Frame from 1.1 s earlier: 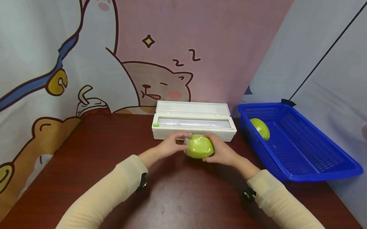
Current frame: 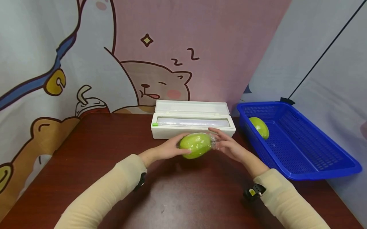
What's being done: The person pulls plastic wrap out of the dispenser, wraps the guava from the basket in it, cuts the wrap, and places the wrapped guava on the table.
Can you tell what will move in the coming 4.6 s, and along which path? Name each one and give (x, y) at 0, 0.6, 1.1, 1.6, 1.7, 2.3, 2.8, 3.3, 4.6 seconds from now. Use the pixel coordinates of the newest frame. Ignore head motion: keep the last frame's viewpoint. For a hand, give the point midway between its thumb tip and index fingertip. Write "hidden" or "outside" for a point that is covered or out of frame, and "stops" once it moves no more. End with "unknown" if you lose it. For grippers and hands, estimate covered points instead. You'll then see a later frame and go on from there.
green guava in plastic wrap: (196, 145) (196, 146) (194, 149) (195, 154) (194, 153) (192, 148) (188, 143) (189, 141) (144, 124)
left hand: (196, 143) (195, 143) (197, 143) (197, 147) (197, 146) (194, 141) (190, 136) (191, 135) (145, 121)
right hand: (214, 137) (209, 138) (209, 134) (210, 134) (209, 135) (202, 139) (198, 138) (198, 137) (154, 124)

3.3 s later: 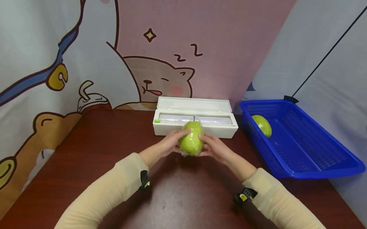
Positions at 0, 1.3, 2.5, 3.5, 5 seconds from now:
green guava in plastic wrap: (192, 138) (146, 121) (136, 126) (134, 123) (134, 123)
left hand: (193, 133) (147, 118) (132, 123) (123, 117) (166, 121)
right hand: (201, 135) (156, 121) (141, 130) (151, 128) (236, 121)

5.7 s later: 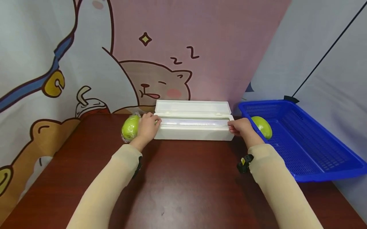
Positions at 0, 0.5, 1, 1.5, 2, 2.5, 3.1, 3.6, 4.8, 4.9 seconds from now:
clear plastic wrap sheet: hidden (195, 122) (196, 122) (196, 120) (196, 119) (195, 117) (195, 113) (196, 110) (199, 105) (200, 104)
left hand: (165, 121) (167, 118) (167, 115) (166, 112) (165, 109) (164, 106) (162, 102) (162, 97) (158, 88) (158, 87)
right hand: (233, 125) (232, 123) (232, 120) (232, 118) (234, 116) (238, 112) (243, 106) (247, 100) (258, 91) (260, 90)

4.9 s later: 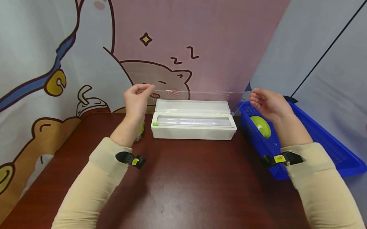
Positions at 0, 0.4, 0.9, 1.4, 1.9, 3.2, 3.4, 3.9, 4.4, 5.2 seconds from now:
clear plastic wrap sheet: (199, 103) (200, 102) (201, 101) (198, 106) (198, 111) (199, 124) (198, 137) (198, 154) (196, 156) (195, 157)
left hand: (158, 86) (156, 83) (158, 84) (160, 96) (159, 100) (157, 123) (157, 138) (160, 169) (161, 183) (168, 175)
right hand: (258, 90) (264, 88) (268, 87) (264, 94) (259, 97) (267, 122) (261, 139) (248, 175) (238, 185) (235, 188)

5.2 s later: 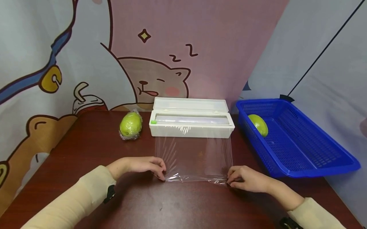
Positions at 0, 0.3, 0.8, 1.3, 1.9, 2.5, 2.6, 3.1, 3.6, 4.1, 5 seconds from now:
left hand: (166, 173) (167, 171) (165, 171) (167, 159) (166, 171) (165, 159) (166, 156) (169, 164) (169, 167) stops
right hand: (233, 186) (233, 181) (239, 181) (232, 169) (232, 181) (237, 165) (239, 153) (268, 99) (280, 112) (278, 122) (264, 129)

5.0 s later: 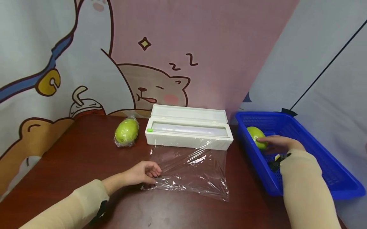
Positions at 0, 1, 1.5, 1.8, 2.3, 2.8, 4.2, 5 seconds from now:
green guava: (256, 137) (265, 137) (274, 130) (270, 124) (253, 117) (233, 122) (185, 168) (184, 171)
left hand: (162, 179) (162, 180) (162, 181) (161, 181) (162, 181) (162, 181) (161, 183) (161, 192)
right hand: (263, 141) (273, 134) (283, 127) (281, 120) (265, 113) (242, 117) (194, 163) (192, 167)

